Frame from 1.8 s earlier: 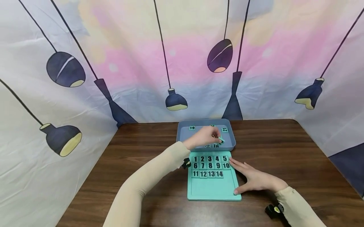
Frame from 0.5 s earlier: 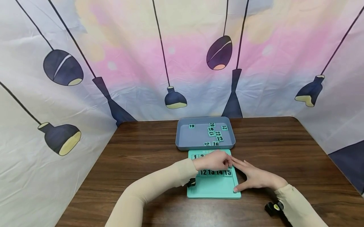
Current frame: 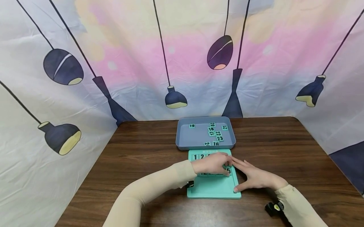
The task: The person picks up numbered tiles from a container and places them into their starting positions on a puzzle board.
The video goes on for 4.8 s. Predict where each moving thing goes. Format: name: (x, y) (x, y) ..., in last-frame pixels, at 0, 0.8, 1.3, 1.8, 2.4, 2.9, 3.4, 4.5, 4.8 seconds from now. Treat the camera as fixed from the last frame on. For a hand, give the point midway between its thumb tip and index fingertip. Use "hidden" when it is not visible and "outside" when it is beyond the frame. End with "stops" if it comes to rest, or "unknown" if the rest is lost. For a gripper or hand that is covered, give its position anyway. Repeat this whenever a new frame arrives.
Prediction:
teal number 16 tile: (216, 144) (216, 144) (216, 144) (215, 144) (216, 144) (218, 144) (218, 131) (201, 168) (199, 178)
left hand: (227, 171) (213, 133) (210, 142) (208, 143) (209, 142) (213, 144) (212, 130) (195, 166) (193, 175)

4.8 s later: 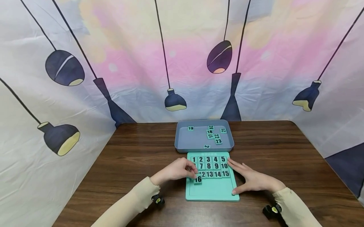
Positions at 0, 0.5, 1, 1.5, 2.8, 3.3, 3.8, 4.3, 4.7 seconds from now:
left hand: (192, 178) (188, 179) (186, 180) (187, 179) (189, 138) (197, 123) (199, 117) (203, 127) (200, 132)

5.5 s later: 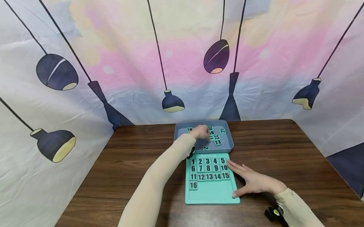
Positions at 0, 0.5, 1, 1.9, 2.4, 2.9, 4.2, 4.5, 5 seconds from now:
teal number 17 tile: (211, 137) (211, 136) (210, 132) (208, 168) (205, 185) (204, 188) (202, 185) stops
left hand: (204, 139) (206, 135) (205, 128) (205, 165) (204, 182) (201, 184) (196, 169) (195, 148) (201, 122)

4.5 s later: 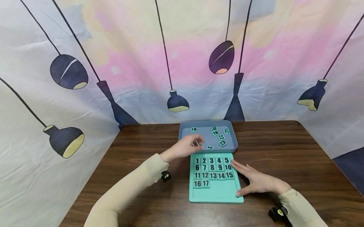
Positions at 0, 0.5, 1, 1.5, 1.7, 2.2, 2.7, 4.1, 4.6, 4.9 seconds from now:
teal number 18 tile: (215, 132) (215, 132) (215, 132) (215, 132) (215, 132) (216, 132) (217, 132) (221, 128) (222, 150) (218, 162)
left hand: (200, 147) (206, 122) (208, 115) (205, 125) (208, 129) (211, 134) (212, 134) (217, 130) (217, 152) (214, 164)

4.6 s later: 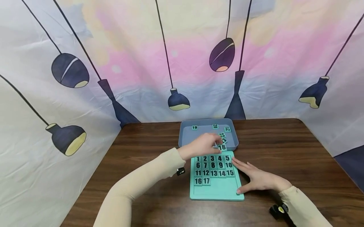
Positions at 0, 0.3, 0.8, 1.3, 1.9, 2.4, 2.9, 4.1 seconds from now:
teal number 18 tile: (222, 148) (219, 160) (214, 179) stops
left hand: (218, 149) (214, 162) (210, 180) (211, 182) (210, 182) (206, 140) (199, 112) (191, 128)

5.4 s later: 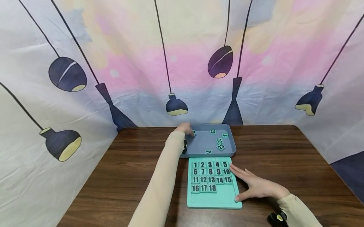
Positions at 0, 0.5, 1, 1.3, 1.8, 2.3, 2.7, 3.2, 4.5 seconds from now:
teal number 19 tile: (193, 133) (199, 128) (206, 139) (211, 153) (215, 167) (220, 182) (220, 187) stops
left hand: (188, 134) (193, 130) (202, 141) (207, 155) (212, 169) (216, 185) (216, 189) (217, 192) (214, 190)

